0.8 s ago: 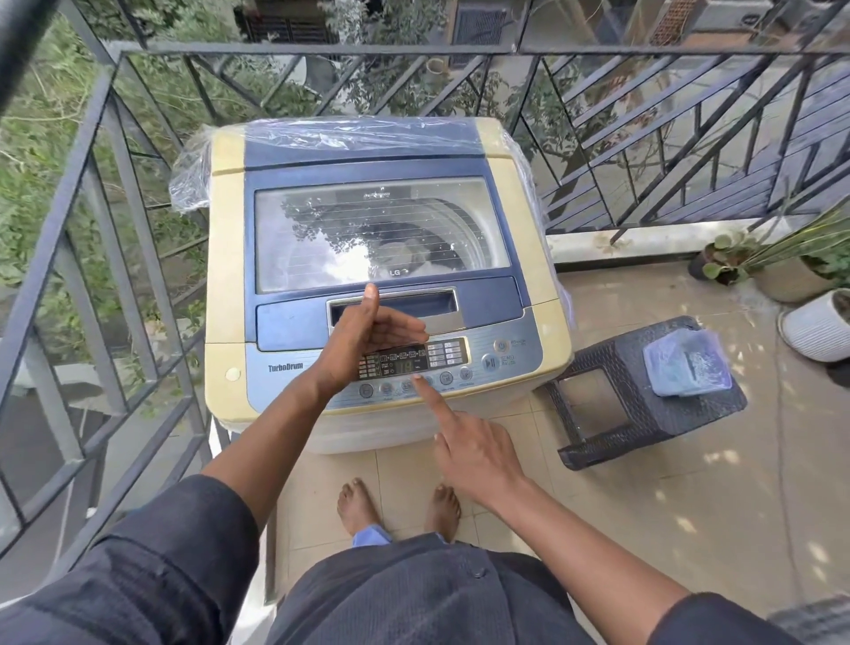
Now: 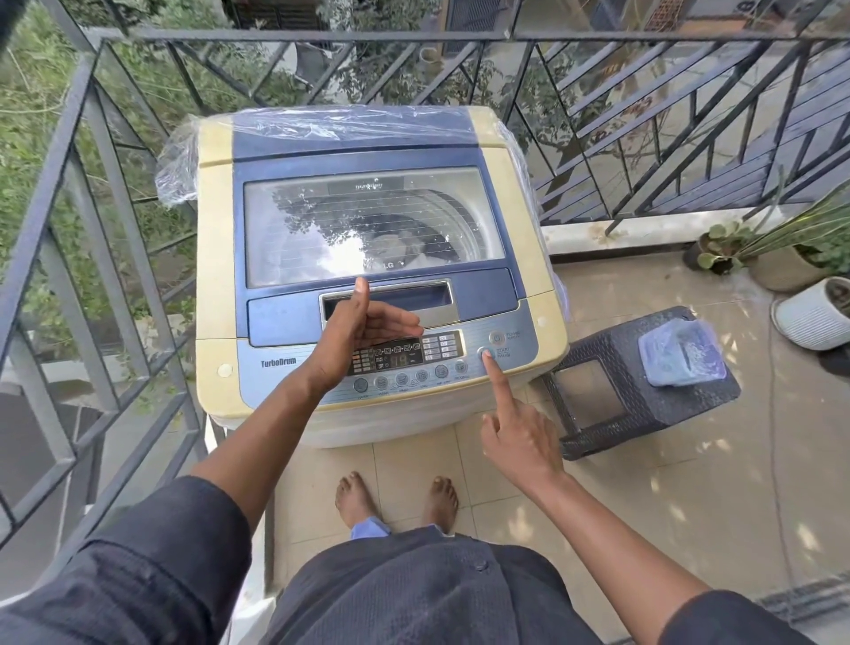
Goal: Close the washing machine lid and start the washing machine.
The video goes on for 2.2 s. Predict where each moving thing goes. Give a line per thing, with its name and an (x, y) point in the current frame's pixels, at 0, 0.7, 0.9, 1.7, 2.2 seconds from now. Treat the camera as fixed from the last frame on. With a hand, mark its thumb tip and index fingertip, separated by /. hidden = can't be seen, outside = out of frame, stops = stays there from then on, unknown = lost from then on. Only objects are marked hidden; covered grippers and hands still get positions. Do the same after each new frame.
left hand: (362, 279)/(413, 324) (365, 279)/(413, 323) (363, 280)/(411, 323) (381, 269)/(400, 296) (369, 299)/(354, 271)
right hand: (492, 418)/(496, 349) (497, 419)/(497, 348) (490, 413)/(490, 349) (435, 311)/(430, 286) (414, 297)/(415, 257)

